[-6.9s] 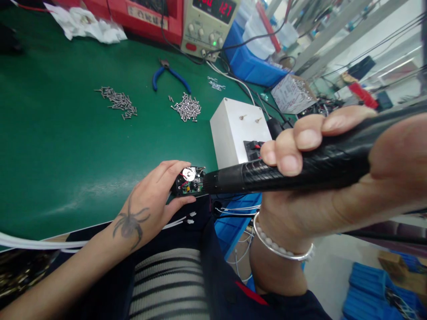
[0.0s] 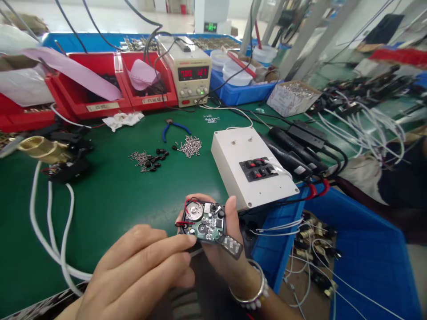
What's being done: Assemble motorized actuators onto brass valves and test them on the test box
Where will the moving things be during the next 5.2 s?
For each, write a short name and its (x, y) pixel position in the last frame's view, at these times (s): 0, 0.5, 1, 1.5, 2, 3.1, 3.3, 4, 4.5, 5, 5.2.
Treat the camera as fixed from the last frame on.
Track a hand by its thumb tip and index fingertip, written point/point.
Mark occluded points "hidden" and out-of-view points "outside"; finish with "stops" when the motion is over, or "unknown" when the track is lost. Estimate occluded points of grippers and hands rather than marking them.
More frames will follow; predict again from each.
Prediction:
black actuator with exposed circuit board: (205, 222) (198, 222) (192, 227) (190, 228) (188, 229) (195, 214) (193, 218) (194, 230) (194, 226) (186, 214) (192, 217)
left hand: (179, 261)/(181, 262) (182, 249)/(181, 243) (174, 253)/(177, 246) (178, 245)/(175, 238) (176, 246)/(178, 239) (150, 183)/(147, 179) (140, 171)/(137, 172) (182, 234)/(184, 241) (178, 257)/(189, 243) (194, 224)/(179, 202) (200, 227)/(188, 204)
right hand: (235, 194)/(192, 200) (225, 194)/(185, 201) (219, 199)/(181, 205) (217, 202)/(180, 207) (216, 205)/(179, 207) (217, 193)/(184, 205) (213, 195)/(184, 205) (215, 203)/(180, 209) (217, 203)/(183, 205) (322, 192)/(308, 197) (326, 175)/(321, 184)

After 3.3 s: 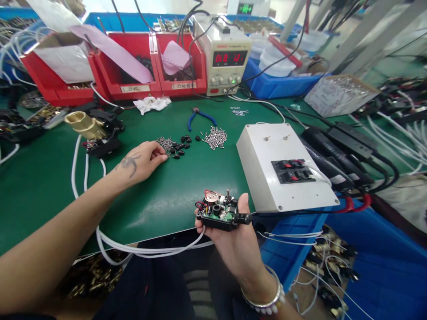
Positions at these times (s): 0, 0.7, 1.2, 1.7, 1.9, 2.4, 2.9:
black actuator with exposed circuit board: (219, 212) (222, 224) (224, 220) (208, 206) (214, 209) stops
black electric screwdriver: (325, 163) (325, 163) (325, 163) (325, 163) (325, 163) outside (350, 216)
left hand: (165, 156)/(162, 157) (215, 226)/(213, 232) (212, 248)/(221, 236) (217, 216)/(201, 192) (222, 221)/(211, 195) (220, 219)/(212, 195) (217, 218)/(214, 198)
right hand: (246, 191)/(207, 197) (247, 200)/(205, 199) (250, 200)/(209, 196) (376, 209)/(351, 212) (380, 190)/(369, 199) outside unknown

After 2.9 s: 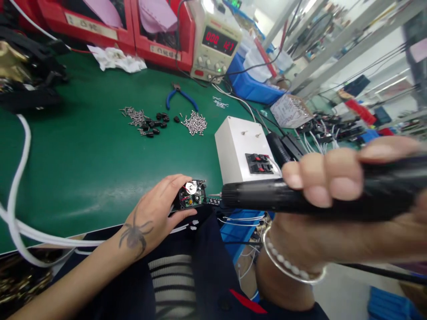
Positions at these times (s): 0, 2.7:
black electric screwdriver: (330, 188) (226, 176)

